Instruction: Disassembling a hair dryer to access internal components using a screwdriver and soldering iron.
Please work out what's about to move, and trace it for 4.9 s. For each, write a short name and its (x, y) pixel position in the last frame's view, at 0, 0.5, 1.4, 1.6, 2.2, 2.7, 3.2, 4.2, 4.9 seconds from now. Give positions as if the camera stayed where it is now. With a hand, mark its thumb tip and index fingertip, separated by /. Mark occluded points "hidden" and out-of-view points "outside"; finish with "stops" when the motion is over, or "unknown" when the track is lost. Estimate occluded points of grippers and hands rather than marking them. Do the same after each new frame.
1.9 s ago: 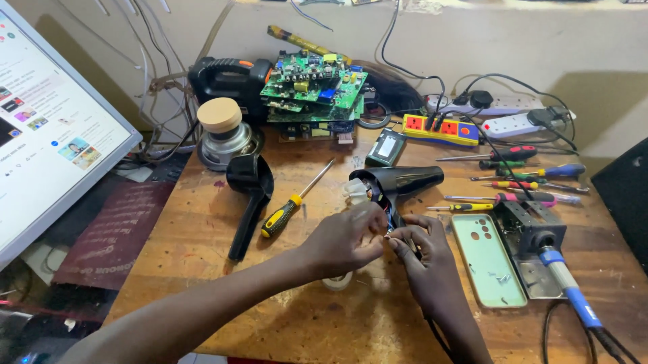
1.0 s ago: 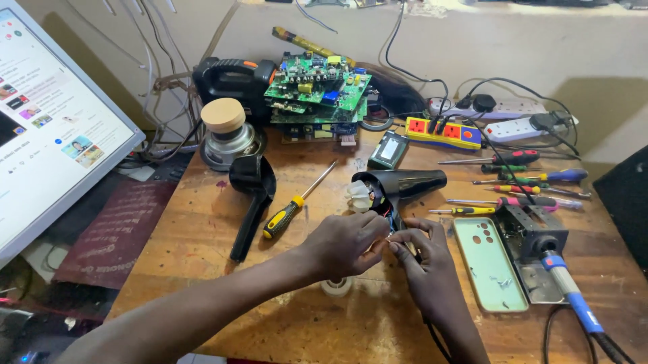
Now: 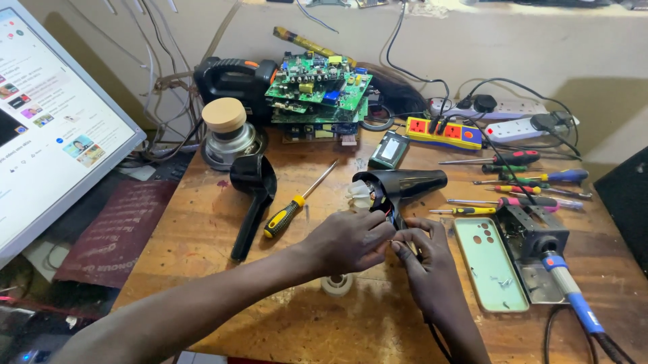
left hand: (389, 242)/(381, 238) (390, 253)/(382, 240) (378, 247)/(379, 236) (387, 244)/(381, 238) (388, 247)/(383, 241) (382, 237)/(384, 251) (390, 243)/(383, 240) (363, 259)/(364, 246) (374, 271)/(389, 257)
right hand: (396, 244)/(392, 244) (394, 244)/(390, 242) (395, 243)/(391, 244) (396, 242)/(391, 244) (395, 243)/(391, 244) (395, 244)/(391, 243) (397, 243)/(393, 246) (395, 244)/(402, 227) (433, 242)/(429, 241)

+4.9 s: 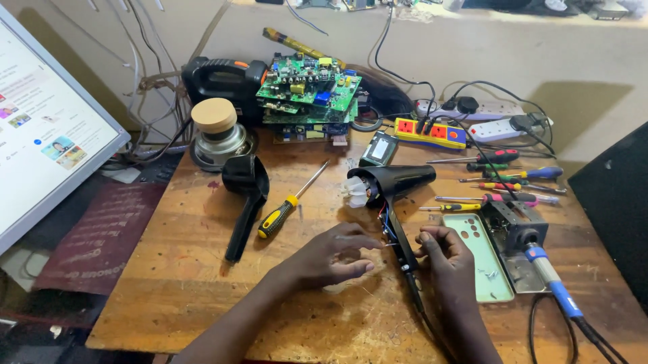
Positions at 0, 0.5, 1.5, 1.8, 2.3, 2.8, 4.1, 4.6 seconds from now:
blue soldering iron: (549, 274) (549, 274) (556, 270) (572, 273) hidden hidden (477, 287) (467, 290)
white solder wire spool: (335, 285) (335, 285) (335, 285) (335, 285) (336, 257) (371, 225) (376, 224) (367, 223)
left hand: (371, 264)/(383, 250) (385, 241)/(387, 240) (363, 236)/(366, 235) (359, 263)/(359, 237) (338, 278)/(343, 249) (378, 246)/(380, 214) (382, 241)/(379, 215) (380, 239)/(367, 214)
right hand: (424, 236)/(420, 234) (466, 243)/(468, 240) (568, 275)/(567, 260) (597, 279)/(588, 266) unknown

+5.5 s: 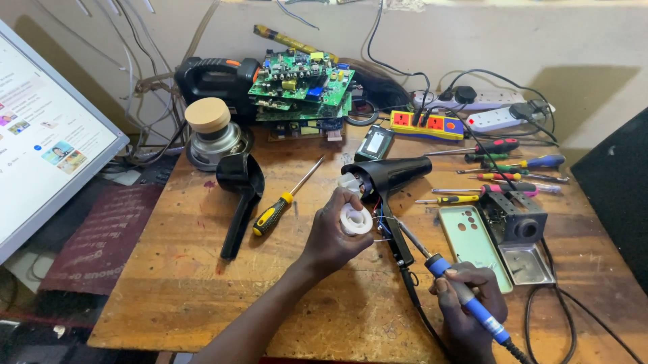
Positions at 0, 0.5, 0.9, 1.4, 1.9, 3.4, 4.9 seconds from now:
blue soldering iron: (456, 284) (455, 284) (454, 284) (454, 285) (453, 285) (438, 283) (444, 268)
white solder wire spool: (355, 219) (354, 220) (356, 221) (355, 220) (354, 221) (332, 240) (315, 195)
left hand: (371, 235)/(358, 212) (370, 236)/(358, 212) (371, 236)/(358, 213) (371, 235)/(357, 213) (370, 235)/(357, 213) (346, 257)/(337, 235) (335, 203)/(319, 184)
right hand: (441, 281)/(450, 278) (440, 282)/(449, 279) (440, 282)/(448, 279) (439, 282)/(446, 280) (438, 284)/(445, 280) (427, 279)/(432, 276) (435, 266)/(439, 258)

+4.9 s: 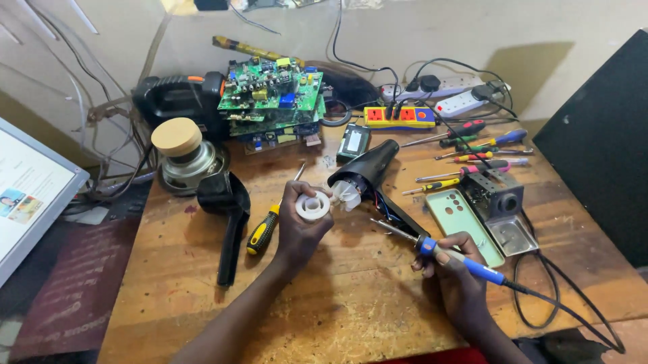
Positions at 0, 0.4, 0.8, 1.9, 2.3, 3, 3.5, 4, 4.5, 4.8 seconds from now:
black opened hair dryer: (371, 186) (371, 181) (370, 182) (338, 186) (322, 177) stops
blue soldering iron: (449, 257) (451, 247) (453, 222) (414, 191) (391, 177) (431, 229) (417, 253) (414, 249) (411, 250) (411, 256)
white solder wire spool: (312, 206) (333, 162) (329, 169) (282, 190) (269, 180) (320, 224) stops
left hand: (333, 211)/(314, 195) (353, 170)/(336, 152) (349, 176)/(332, 159) (305, 191)/(284, 179) (290, 177)/(268, 169) (337, 232)/(320, 211) (328, 241)/(316, 217) (331, 239)/(322, 218) stops
right hand: (440, 257)/(441, 249) (445, 247)/(446, 238) (430, 239)/(444, 213) (400, 223)/(405, 179) (380, 208)/(381, 164) (422, 227)/(415, 216) (412, 246)/(403, 243) (408, 244)/(401, 240) (406, 244)/(398, 240) (406, 246)/(398, 245)

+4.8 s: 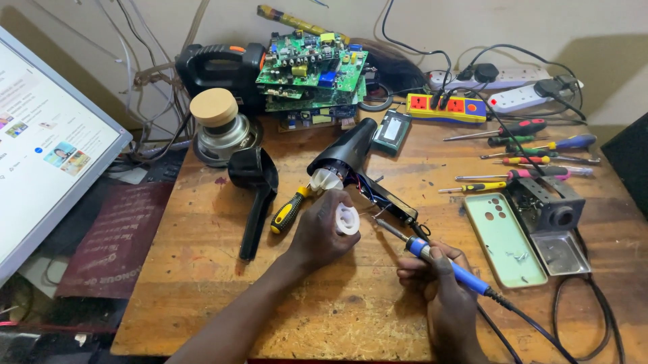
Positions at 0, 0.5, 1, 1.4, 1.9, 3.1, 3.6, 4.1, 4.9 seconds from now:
blue soldering iron: (441, 262) (443, 263) (443, 263) (443, 263) (442, 263) (441, 263) (440, 262) (447, 275) (439, 254)
white solder wire spool: (346, 219) (350, 222) (350, 221) (352, 221) (351, 221) (354, 222) (355, 221) (351, 220) (355, 199)
left hand: (357, 230)/(348, 208) (358, 231)/(352, 210) (358, 231)/(352, 209) (359, 231)/(354, 207) (358, 231)/(353, 209) (360, 231)/(356, 210) (361, 230)/(360, 207) (358, 228)/(353, 208) (368, 210)/(356, 185)
right hand: (437, 251)/(427, 248) (441, 249)/(426, 247) (441, 250)/(427, 242) (441, 249)/(427, 244) (441, 249)/(428, 244) (439, 248)/(428, 246) (439, 248)/(429, 247) (443, 260)/(435, 260) (440, 240)/(430, 242)

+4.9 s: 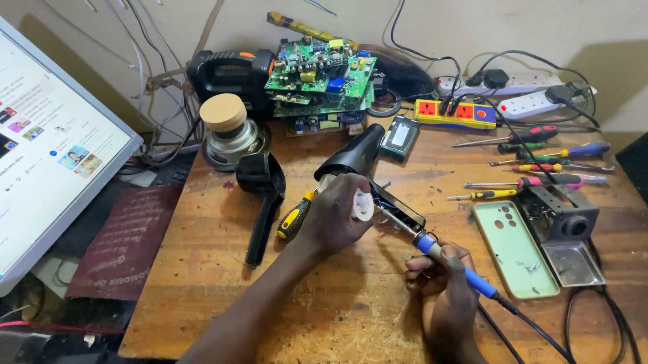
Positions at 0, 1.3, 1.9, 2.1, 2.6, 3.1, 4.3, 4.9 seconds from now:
blue soldering iron: (449, 262) (451, 269) (480, 177) (463, 147) (434, 143) (425, 140) stops
white solder wire spool: (362, 205) (360, 198) (352, 222) (350, 222) (355, 221) (364, 216) (371, 210) (373, 211)
left hand: (376, 216)/(364, 191) (370, 212)/(362, 185) (368, 230)/(349, 212) (367, 231)/(347, 212) (364, 230)/(348, 208) (374, 222)/(361, 200) (385, 214)/(370, 193) (385, 215)/(371, 195)
right hand: (449, 248)/(439, 249) (452, 257)/(442, 252) (480, 173)/(462, 159) (472, 137)/(446, 140) (430, 132)/(417, 141) (419, 132)/(407, 144) stops

